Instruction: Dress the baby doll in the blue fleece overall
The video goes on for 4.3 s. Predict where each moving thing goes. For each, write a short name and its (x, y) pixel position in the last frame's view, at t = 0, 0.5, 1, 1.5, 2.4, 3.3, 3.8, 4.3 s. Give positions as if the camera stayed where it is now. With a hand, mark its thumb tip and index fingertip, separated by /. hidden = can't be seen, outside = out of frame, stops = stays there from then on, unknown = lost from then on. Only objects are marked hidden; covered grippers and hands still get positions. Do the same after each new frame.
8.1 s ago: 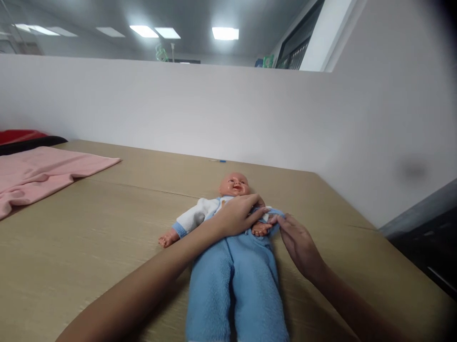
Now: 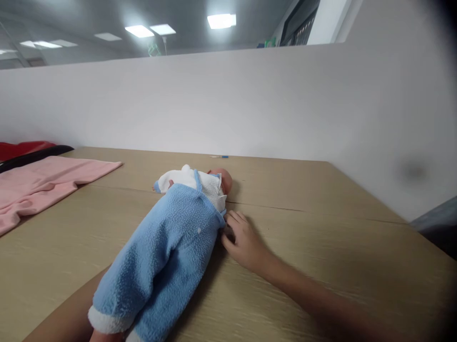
baby doll in white shirt: hidden hidden (225, 193) (242, 202) (246, 218) stops
blue fleece overall: (170, 247) (183, 255) (200, 265) (224, 274) (249, 280) (249, 272) (252, 281) (247, 280)
right hand: (224, 230)/(221, 229) (254, 246)/(251, 237) (263, 262)/(259, 258) (280, 251)/(272, 236) (285, 254)/(283, 246) (293, 228)/(288, 227) unknown

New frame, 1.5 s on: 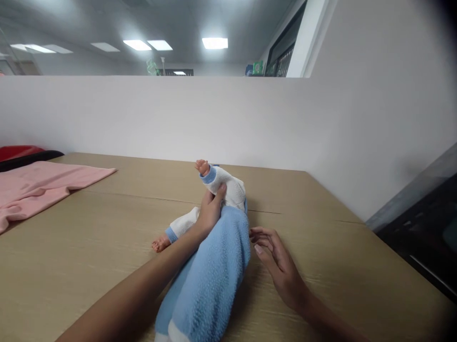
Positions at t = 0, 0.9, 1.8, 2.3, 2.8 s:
baby doll in white shirt: (228, 204) (232, 219) stops
blue fleece overall: (212, 266) (233, 270) (234, 266) (235, 268) (231, 271)
left hand: (225, 183)/(225, 181) (259, 209)/(256, 208) (266, 217)/(261, 210) (255, 213)/(253, 207) (213, 205)/(218, 212)
right hand: (257, 243)/(252, 232) (261, 244)/(261, 240) (269, 225)/(267, 226) unknown

